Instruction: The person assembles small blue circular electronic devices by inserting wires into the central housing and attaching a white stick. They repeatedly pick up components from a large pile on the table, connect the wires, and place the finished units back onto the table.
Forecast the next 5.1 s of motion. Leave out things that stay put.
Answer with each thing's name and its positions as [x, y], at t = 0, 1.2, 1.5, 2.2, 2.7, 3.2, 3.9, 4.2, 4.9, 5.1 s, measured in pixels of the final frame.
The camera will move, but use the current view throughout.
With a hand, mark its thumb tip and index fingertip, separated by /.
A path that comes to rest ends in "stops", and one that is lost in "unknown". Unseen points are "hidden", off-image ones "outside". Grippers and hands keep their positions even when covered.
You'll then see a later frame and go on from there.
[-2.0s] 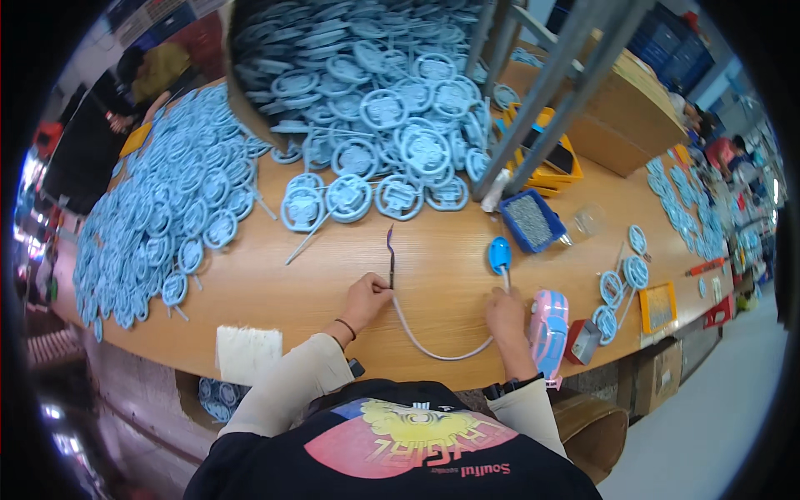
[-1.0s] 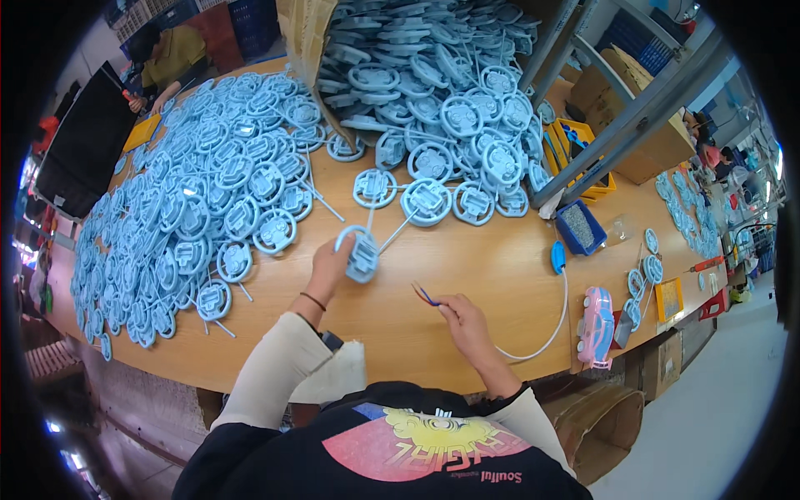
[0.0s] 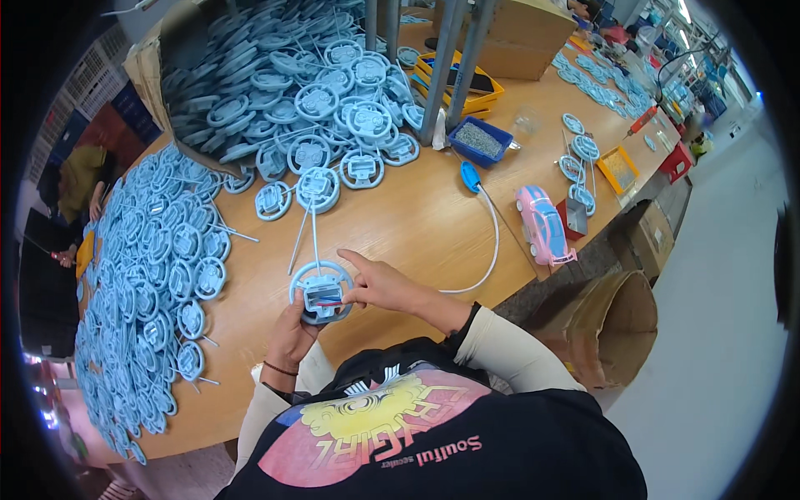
white test cable with red and blue wires: [460, 290] [451, 291] [440, 285] [438, 296] [433, 302] [463, 295] [459, 293] [457, 297] [455, 297] [444, 298]
blue wheel-shaped device with stick: [272, 200] [272, 200] [273, 267] [299, 298] [291, 309] hidden hidden hidden hidden hidden
blue wheel-shaped device with stick: [318, 187] [318, 187] [318, 187] [318, 187] [318, 187] [318, 187] [321, 262] [329, 286] [327, 290] [294, 291]
left hand: [296, 289]/[320, 282] [281, 212]/[271, 209] [273, 265]/[275, 262] [284, 300]/[297, 292] [272, 304]/[287, 297] [325, 218]/[327, 191] [300, 258]/[301, 256] [303, 283]/[308, 280] [300, 285]/[321, 280] [268, 284]/[284, 279]
right hand: [347, 301]/[341, 252] [358, 291]/[364, 293] [332, 289]/[342, 289] [329, 306]/[343, 301] [330, 317]/[343, 309] [359, 305]/[371, 302] [351, 282]/[366, 284] [350, 295]/[364, 294] [346, 300]/[361, 297] [341, 305]/[354, 299]

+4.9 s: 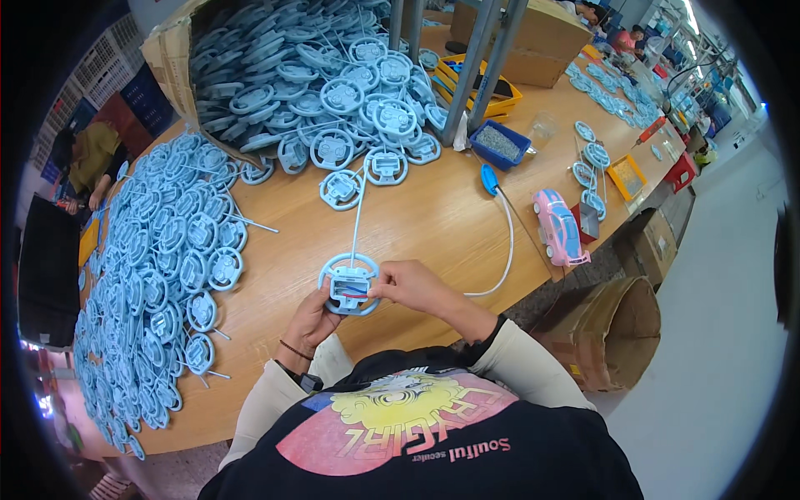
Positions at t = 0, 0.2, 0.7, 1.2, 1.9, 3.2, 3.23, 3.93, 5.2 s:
white test cable with red and blue wires: [480, 294] [468, 294] [489, 283] [495, 277] [492, 296] [465, 291] [464, 291] [384, 259] [475, 286]
blue wheel-shaped device with stick: [350, 284] [314, 287] hidden hidden hidden hidden hidden hidden hidden
blue wheel-shaped device with stick: [341, 189] [341, 189] [341, 189] [343, 222] [324, 265] [330, 287] [330, 286] hidden hidden
blue wheel-shaped device with stick: [385, 165] [385, 165] [385, 165] [385, 165] [385, 165] [385, 165] [385, 165] [385, 165] [320, 296]
left hand: [324, 278]/[345, 274] [288, 276]/[305, 272] [323, 182]/[316, 185] [335, 224]/[326, 226] [328, 257]/[319, 259] [299, 281]/[325, 275] [300, 282]/[326, 277] [349, 212]/[334, 207] [314, 286]/[319, 276]
right hand: [372, 294]/[387, 292] [365, 300]/[377, 294] [389, 291]/[398, 291] [389, 266]/[395, 266] [394, 288]/[402, 287] [353, 297]/[365, 295] [353, 299]/[365, 296] [402, 259]/[409, 264] [365, 289]/[374, 288]

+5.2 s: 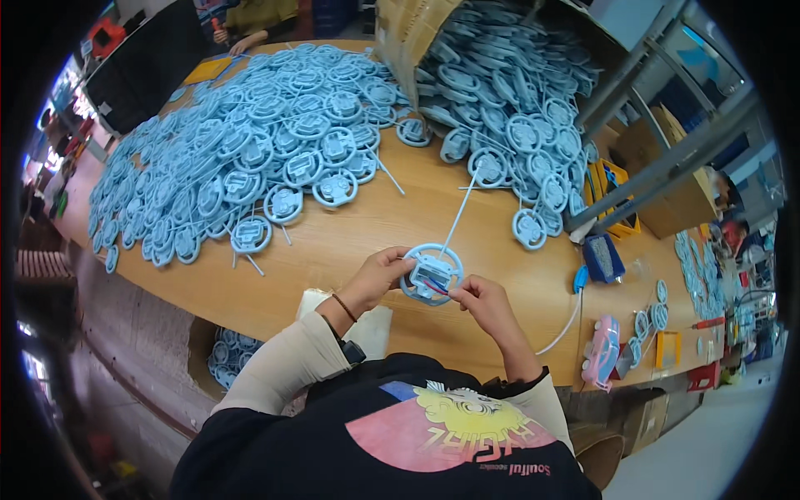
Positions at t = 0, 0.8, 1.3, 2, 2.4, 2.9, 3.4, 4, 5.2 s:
white test cable with red and blue wires: [548, 347] [539, 351] [532, 342] [528, 353] [487, 332] [434, 304] stops
blue wheel-shaped device with stick: [432, 274] [436, 277] [427, 268] [356, 213] hidden hidden hidden hidden hidden
left hand: [412, 260]/[418, 256] [399, 255]/[421, 262] [393, 247]/[413, 254] [328, 198]/[344, 199] [297, 131]/[296, 132] [374, 268]/[366, 251] [371, 274]/[364, 255] [371, 272]/[365, 254] [358, 275]/[357, 255]
right hand: [452, 293]/[458, 298] [440, 296]/[451, 294] [434, 287]/[445, 287] [426, 303]/[433, 305] [478, 276]/[478, 269] [511, 195]/[515, 189] [541, 175]/[549, 173] [550, 180]/[557, 180] [520, 216]/[525, 211]

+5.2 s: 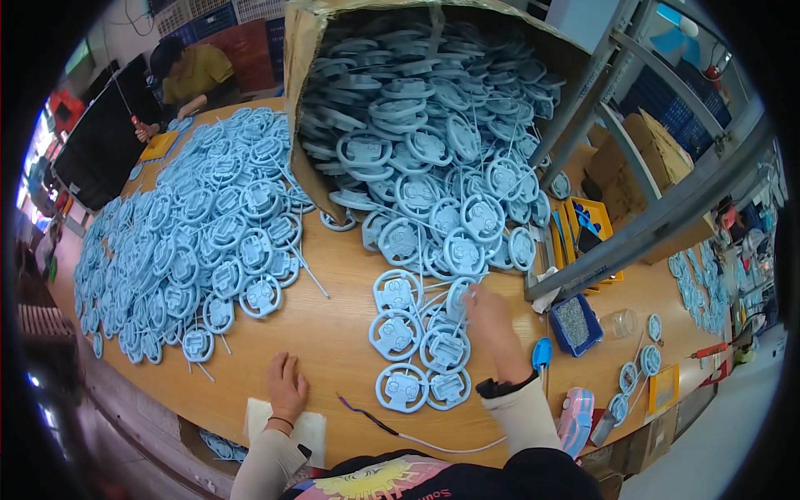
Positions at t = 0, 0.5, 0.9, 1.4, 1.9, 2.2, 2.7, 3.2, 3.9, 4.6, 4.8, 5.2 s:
white test cable with red and blue wires: [450, 450] [450, 450] [450, 450] [450, 450] [450, 450] [450, 450] [470, 454] [459, 474] [472, 475] [501, 476] [517, 469] [513, 466]
blue wheel-shaped device with stick: [395, 334] [395, 334] [395, 334] [395, 334] [395, 334] [395, 334] [358, 344] [323, 371] [354, 400] [268, 305] hidden hidden
blue wheel-shaped device with stick: [444, 349] [444, 349] [444, 349] [444, 349] [444, 349] [444, 349] [444, 349] [444, 349] [444, 349] [444, 349] [444, 349] [417, 366]
left hand: [298, 378]/[293, 360] [306, 383]/[298, 365] [313, 380]/[304, 362] [312, 373]/[302, 356] [314, 367]/[309, 352] [302, 369]/[296, 352] [366, 364]/[370, 346] [308, 362]/[316, 360] [328, 390]/[346, 383] [240, 310]/[263, 296] [323, 315]/[337, 316] [409, 373]/[394, 359]
right hand: [464, 300]/[473, 290] [524, 228]/[530, 215] [510, 206]/[519, 196] [496, 240]/[505, 227] [481, 308]/[486, 293] [471, 329]/[484, 311] [392, 431]/[392, 417] [384, 432]/[383, 421] [386, 430]/[392, 425] [433, 417]/[435, 412] [459, 402]/[459, 401] [447, 404]/[450, 405]

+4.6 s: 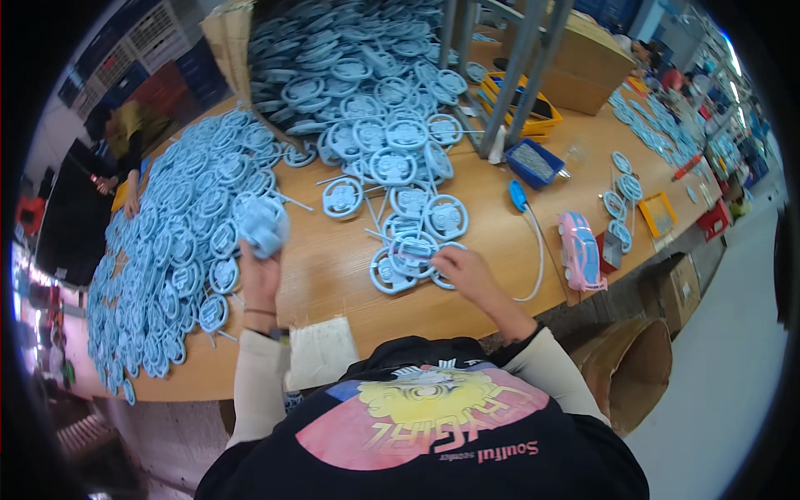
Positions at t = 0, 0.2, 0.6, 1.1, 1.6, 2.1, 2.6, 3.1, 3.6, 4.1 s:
white test cable with red and blue wires: [528, 297] [543, 294] [538, 297] [531, 289] [530, 286] [514, 294] [525, 283] [410, 252] [384, 261] [518, 266]
blue wheel-shaped device with stick: [414, 254] [414, 254] [413, 254] [384, 260] [385, 256] [374, 263] hidden hidden hidden hidden
blue wheel-shaped device with stick: [342, 197] [342, 197] [342, 197] [342, 197] [342, 197] [342, 197] [342, 197] [329, 221] [316, 274] [342, 263]
left hand: [239, 240]/[256, 224] [309, 215]/[322, 215] [405, 251]/[388, 248] [360, 256]/[366, 255] [357, 254]/[368, 253] [343, 262]/[360, 254] [278, 205]/[280, 191] [346, 225]/[344, 220] [310, 267]/[318, 265] [328, 265]/[335, 261]
right hand: [435, 263]/[437, 262] [455, 248]/[456, 252] [448, 259]/[452, 263] [426, 269]/[431, 272] [420, 265]/[424, 266] [408, 275]/[412, 276] [420, 264]/[425, 267] [428, 253]/[432, 255] [402, 258]/[407, 255] [394, 263]/[402, 266]

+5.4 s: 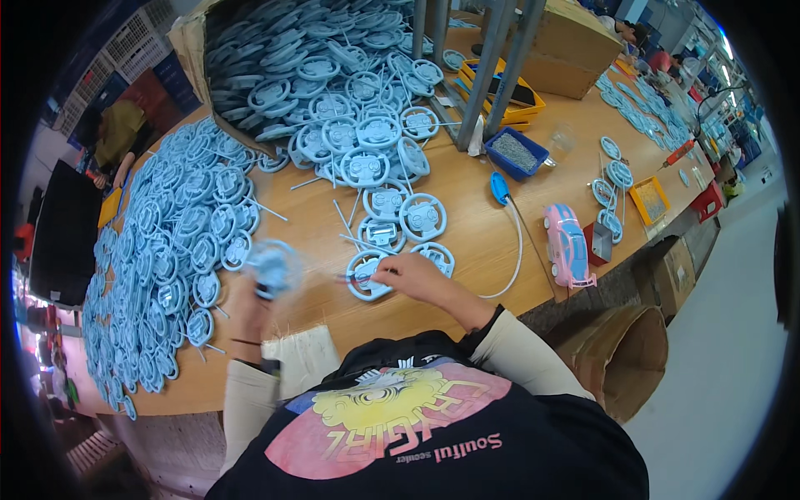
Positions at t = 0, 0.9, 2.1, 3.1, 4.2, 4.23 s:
blue wheel-shaped device with stick: [271, 267] [330, 269] hidden hidden hidden hidden
blue wheel-shaped device with stick: [369, 275] [369, 275] [330, 277] [275, 279] [336, 283] [336, 284]
left hand: [246, 266]/[263, 253] [302, 263]/[329, 258] [365, 288]/[362, 273] [262, 281]/[265, 278] [307, 275]/[330, 270] [307, 275]/[331, 271]
right hand: [376, 278]/[381, 280] [366, 277]/[371, 277] [403, 253]/[407, 256] [370, 280]/[378, 280] [371, 291]/[379, 287] [371, 292]/[380, 287]

